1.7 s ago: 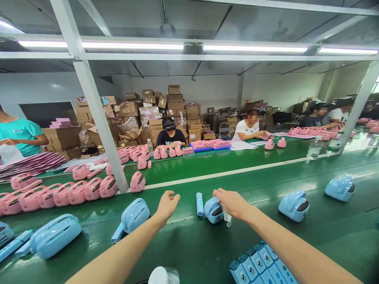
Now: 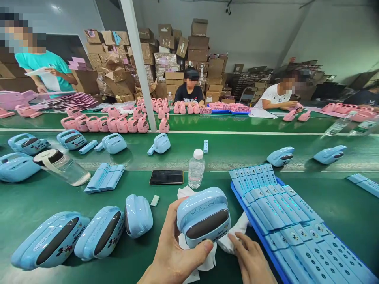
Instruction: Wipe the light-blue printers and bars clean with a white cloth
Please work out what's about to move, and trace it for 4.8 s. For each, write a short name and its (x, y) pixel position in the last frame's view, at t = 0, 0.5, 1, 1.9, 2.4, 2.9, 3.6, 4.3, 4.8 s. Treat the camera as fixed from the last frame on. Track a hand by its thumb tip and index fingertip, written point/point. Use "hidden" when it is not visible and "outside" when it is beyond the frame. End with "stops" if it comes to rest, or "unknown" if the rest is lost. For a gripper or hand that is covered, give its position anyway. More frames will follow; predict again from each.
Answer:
white cloth: (236, 234) (261, 247) (267, 253) (217, 261) (243, 226) (227, 228) (229, 192) (198, 239) (213, 229)
light-blue printer: (204, 217) (213, 232) (214, 235) (212, 224) (201, 225) (185, 214) (201, 208) (185, 210) (176, 211)
left hand: (211, 240)/(193, 201) (223, 255)/(200, 206) (227, 260)/(201, 214) (212, 239)/(199, 213) (201, 232)/(187, 209) (173, 207)/(188, 204) (181, 215)/(184, 195) (167, 201)/(187, 200) (153, 203)/(177, 194)
right hand: (240, 253)/(231, 237) (231, 242)/(225, 203) (238, 248)/(230, 210) (221, 243)/(227, 225) (238, 220)/(236, 203) (213, 242)/(215, 223) (221, 211)/(216, 185) (218, 239)/(203, 227) unknown

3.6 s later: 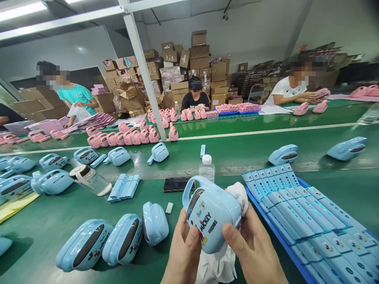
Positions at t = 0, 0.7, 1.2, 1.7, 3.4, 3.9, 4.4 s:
white cloth: (238, 196) (211, 246) (225, 235) (239, 223) hidden (268, 147) (283, 175)
light-blue printer: (212, 215) (198, 216) (189, 217) (197, 242) hidden (198, 147) (198, 147)
light-blue printer: (283, 155) (283, 155) (283, 155) (283, 155) (283, 155) (273, 140) (284, 193)
left hand: (192, 222)/(195, 201) (179, 207)/(198, 206) (166, 210)/(188, 201) (190, 219)/(214, 215) unknown
right hand: (231, 217)/(226, 190) (232, 246)/(214, 234) unknown

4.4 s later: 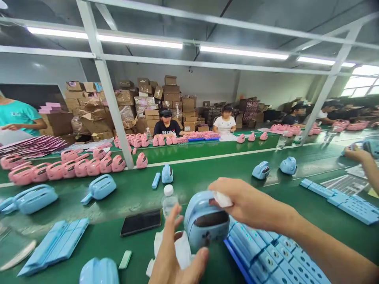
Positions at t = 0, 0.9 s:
white cloth: (222, 200) outside
light-blue printer: (206, 221) outside
right hand: (216, 197)/(217, 202) outside/(188, 246)

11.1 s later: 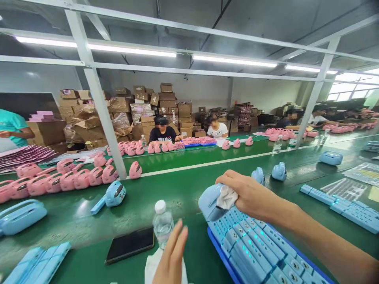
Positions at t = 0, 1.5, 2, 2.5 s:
white cloth: (227, 197) outside hidden hidden
light-blue printer: (213, 202) outside outside (157, 283)
right hand: (231, 192)/(216, 190) outside/(181, 258) unknown

